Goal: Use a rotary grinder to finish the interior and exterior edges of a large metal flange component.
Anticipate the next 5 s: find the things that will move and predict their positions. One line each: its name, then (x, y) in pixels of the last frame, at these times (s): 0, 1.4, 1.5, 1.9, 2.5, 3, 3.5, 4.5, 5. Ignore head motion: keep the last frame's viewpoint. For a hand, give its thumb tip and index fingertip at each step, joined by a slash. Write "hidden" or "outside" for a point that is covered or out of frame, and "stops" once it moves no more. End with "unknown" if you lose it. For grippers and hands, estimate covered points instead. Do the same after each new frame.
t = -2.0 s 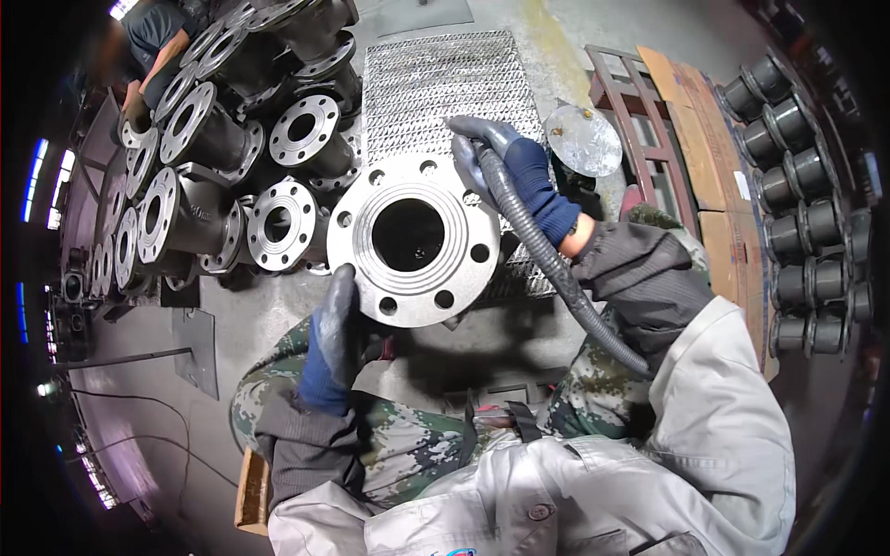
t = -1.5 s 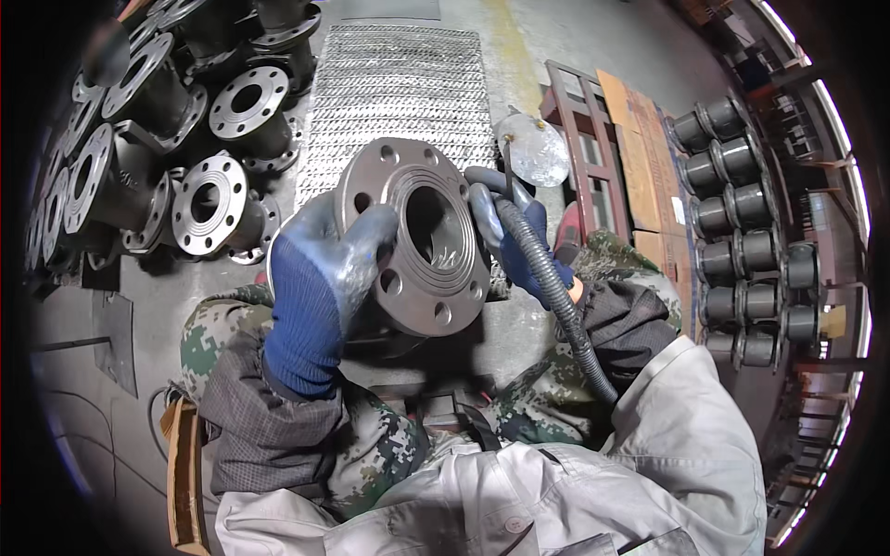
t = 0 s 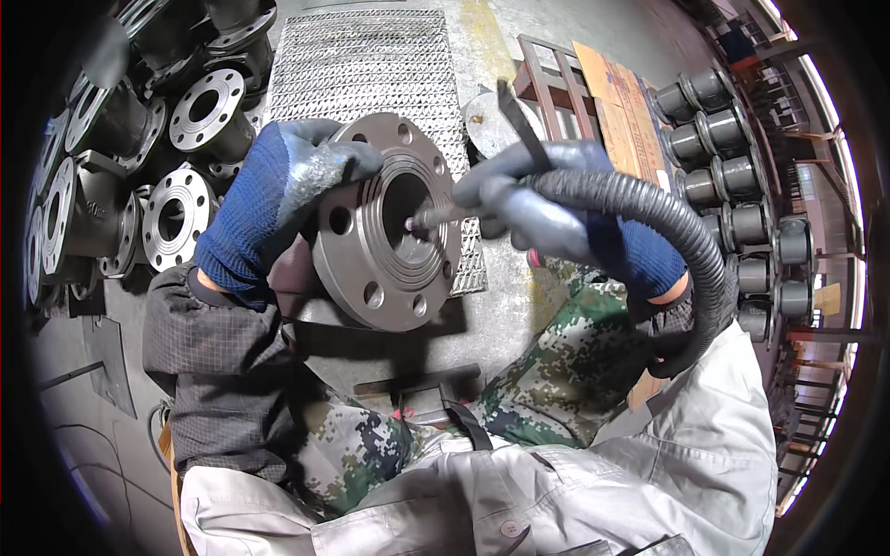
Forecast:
large flanged metal valve body: (382, 225) (370, 179) (369, 178) (365, 177) (362, 174) (360, 171) (357, 167) (271, 239) (300, 254)
rotary grinder with ribbed hose: (501, 199) (506, 138) (510, 137) (477, 150) (479, 142) (521, 128) (546, 126) (531, 142) (477, 201)
long flat metal scraper blade: (531, 142) (570, 79) (577, 80) (497, 101) (498, 89) (569, 77) (630, 97) (600, 166) (555, 172)
left hand: (369, 151)/(362, 154) (412, 67)/(401, 88) (411, 63)/(400, 86) (411, 55)/(401, 78) (366, 60)/(371, 89) (348, 63)/(358, 93) (324, 62)/(344, 96) (197, 271)/(163, 257) (301, 380)/(314, 376)
right hand: (487, 175)/(467, 189) (526, 105)/(497, 117) (529, 106)/(501, 124) (469, 136)/(452, 146) (474, 130)/(453, 140) (520, 98)/(490, 112) (567, 106)/(533, 112) (582, 122)/(527, 115) (512, 157)/(444, 179)

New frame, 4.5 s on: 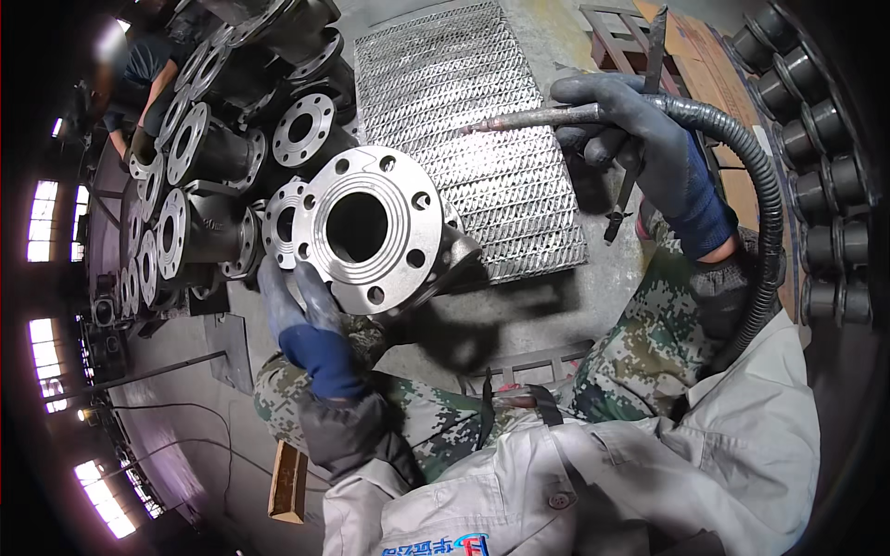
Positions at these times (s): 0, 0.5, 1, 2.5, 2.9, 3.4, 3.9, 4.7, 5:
large flanged metal valve body: (373, 229) (388, 238) (388, 238) (388, 238) (388, 238) (388, 238) (388, 238) (409, 221) (417, 228)
rotary grinder with ribbed hose: (570, 115) (514, 178) (466, 192) (602, 145) (531, 299) (494, 304) (519, 314) (550, 364) (550, 364)
long flat metal scraper blade: (642, 125) (584, 140) (527, 134) (653, 201) (595, 260) (516, 331) (562, 231) (593, 149) (588, 148)
left hand: (311, 260)/(282, 252) (390, 337)/(401, 334) (331, 339)/(323, 313) (390, 340)/(406, 348) (451, 327)/(475, 287) (444, 329)/(496, 302) (479, 330)/(499, 324) (457, 292)/(424, 215) (484, 285)/(435, 210)
right hand: (609, 85)/(564, 90) (533, 134)/(490, 164) (450, 163)/(442, 193) (635, 161)/(598, 138) (548, 334)/(527, 294) (488, 362)/(486, 374) (522, 353)/(524, 331) (601, 162)/(595, 145) (597, 169)/(591, 142)

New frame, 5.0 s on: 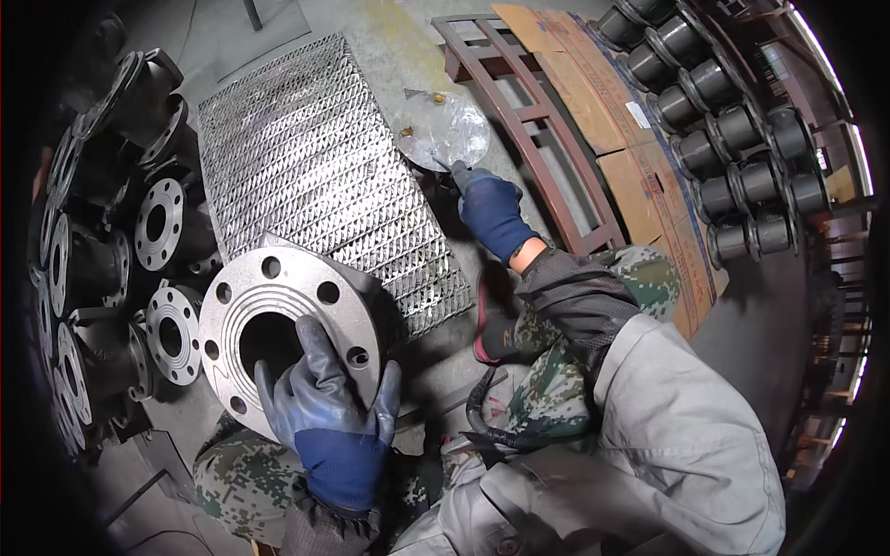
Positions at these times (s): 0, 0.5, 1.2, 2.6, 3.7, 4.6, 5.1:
large flanged metal valve body: (289, 338) (286, 347) (301, 321) (317, 303) (311, 333) (322, 357) (332, 344)
long flat metal scraper blade: (456, 175) (459, 180) (428, 332) (450, 324) (415, 283) (499, 321) (536, 280)
left hand: (381, 373)/(300, 318) (254, 415)/(219, 368) (214, 337)/(221, 307) (223, 331)/(220, 312) (249, 396)/(242, 371) (401, 417)/(340, 353) (429, 379)/(347, 327)
right hand: (469, 196)/(458, 168) (469, 205)/(456, 171) (412, 342)/(338, 348) (380, 377)/(343, 365) (399, 311)/(364, 289) (499, 329)/(439, 301) (451, 321)/(412, 304)

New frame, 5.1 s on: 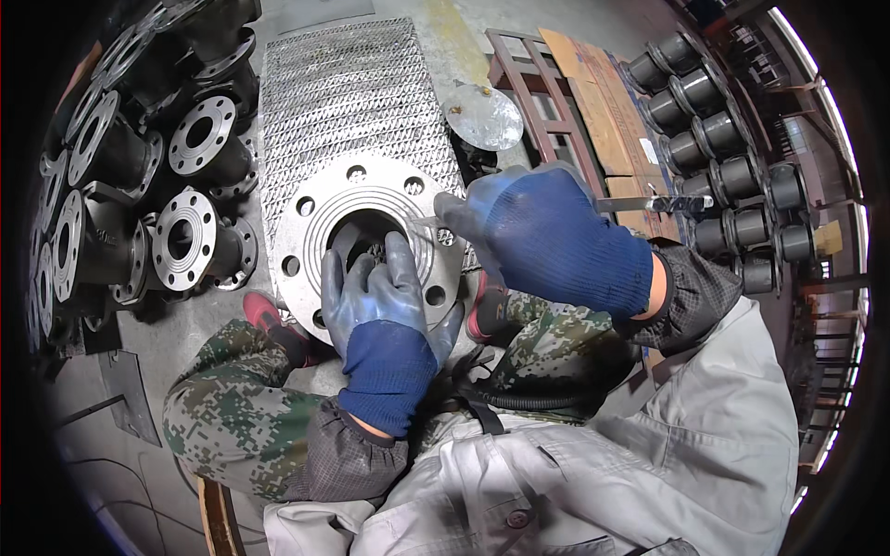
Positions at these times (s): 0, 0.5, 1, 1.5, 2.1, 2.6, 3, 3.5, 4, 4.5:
large flanged metal valve body: (369, 250) (372, 246) (371, 249) (382, 247) (385, 244) (386, 245) (381, 245) (394, 237) (394, 237) (383, 239)
long flat metal scraper blade: (563, 211) (571, 223) (575, 248) (581, 271) (571, 279) (567, 234) (566, 220) (577, 235) (572, 273) (572, 282)
left hand: (448, 301)/(392, 231) (433, 295)/(391, 232) (445, 310)/(397, 228) (443, 293)/(401, 224) (423, 267)/(411, 223) (447, 310)/(409, 225) (452, 304)/(403, 228) (441, 285)/(397, 218) (450, 314)/(425, 279) (438, 322)/(402, 248)
right hand: (489, 236)/(462, 213) (510, 287)/(488, 242) (509, 271)/(464, 221) (485, 282)/(469, 241) (478, 305)/(458, 233) (469, 234)/(471, 216) (460, 230)/(450, 208) (516, 228)/(491, 187) (505, 268)/(490, 242) (474, 272)/(468, 238)

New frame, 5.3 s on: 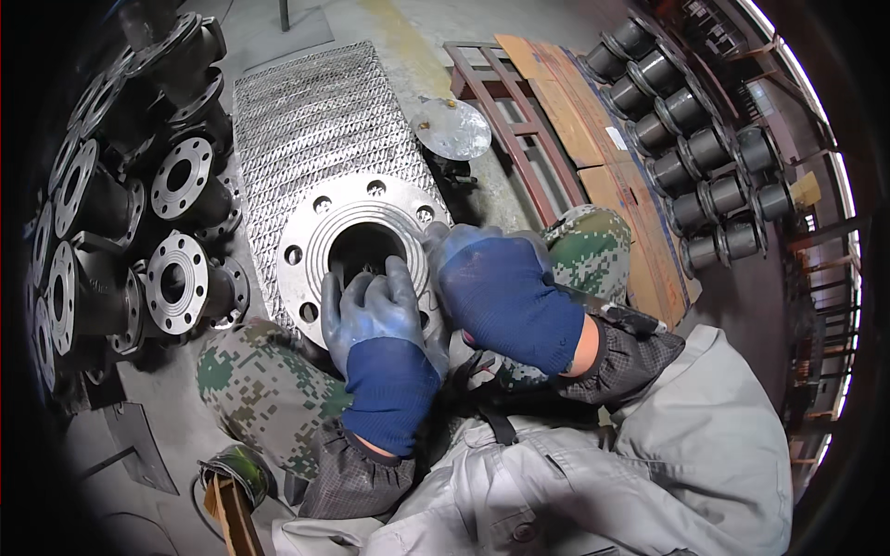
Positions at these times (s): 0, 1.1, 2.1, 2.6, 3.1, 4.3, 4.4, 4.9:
large flanged metal valve body: (366, 260) (382, 246) (353, 279) (301, 306) (308, 297) (309, 297) stops
long flat metal scraper blade: (545, 282) (487, 198) (471, 173) (442, 184) (454, 228) (436, 185) (436, 178) (423, 172)
left hand: (425, 323)/(388, 257) (464, 329)/(460, 271) (386, 344)/(382, 286) (223, 339)/(199, 293) (248, 345)/(214, 310) (224, 282)/(229, 273) (229, 281)/(237, 274) (229, 278)/(237, 268)
right hand: (449, 270)/(452, 254) (475, 201)/(451, 171) (454, 170)/(439, 141) (432, 190)/(414, 164) (447, 224)/(441, 220) (399, 265)/(361, 274) (396, 265)/(362, 273) (386, 271)/(360, 276)

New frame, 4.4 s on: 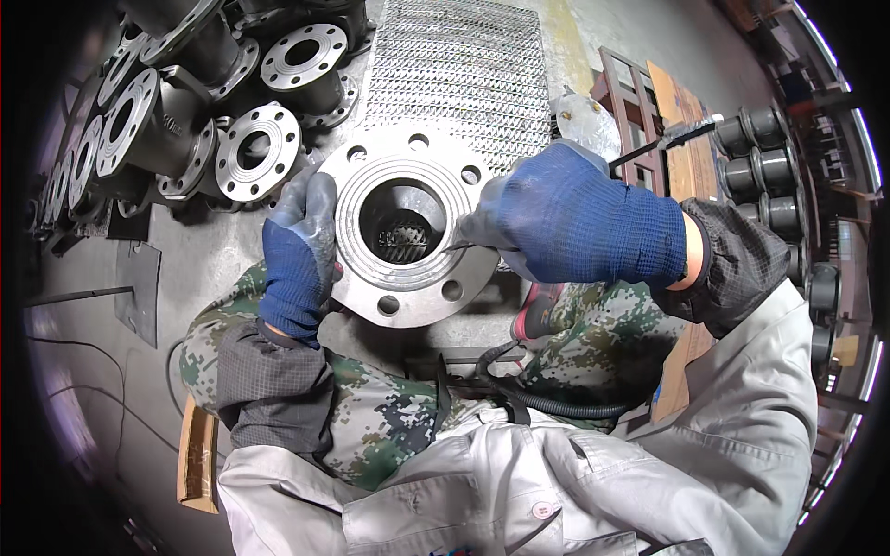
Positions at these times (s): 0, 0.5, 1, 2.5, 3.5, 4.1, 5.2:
large flanged metal valve body: (406, 225) (409, 228) (411, 231) (423, 225) (457, 235) (475, 225) (481, 225)
long flat metal scraper blade: (587, 178) (579, 167) (582, 206) (535, 232) (568, 275) (575, 254) (627, 256)
left hand: (324, 176)/(331, 172) (327, 173)/(334, 166) (339, 166)/(346, 156) (456, 394)/(455, 350) (468, 321)/(450, 222) (517, 294)/(482, 224) (500, 311)/(491, 235)
right hand: (513, 239)/(474, 229) (503, 240)/(471, 232) (503, 276)/(466, 262) (527, 234)/(490, 200) (565, 276)/(550, 259) (570, 257)/(564, 228) (607, 270)/(587, 229)

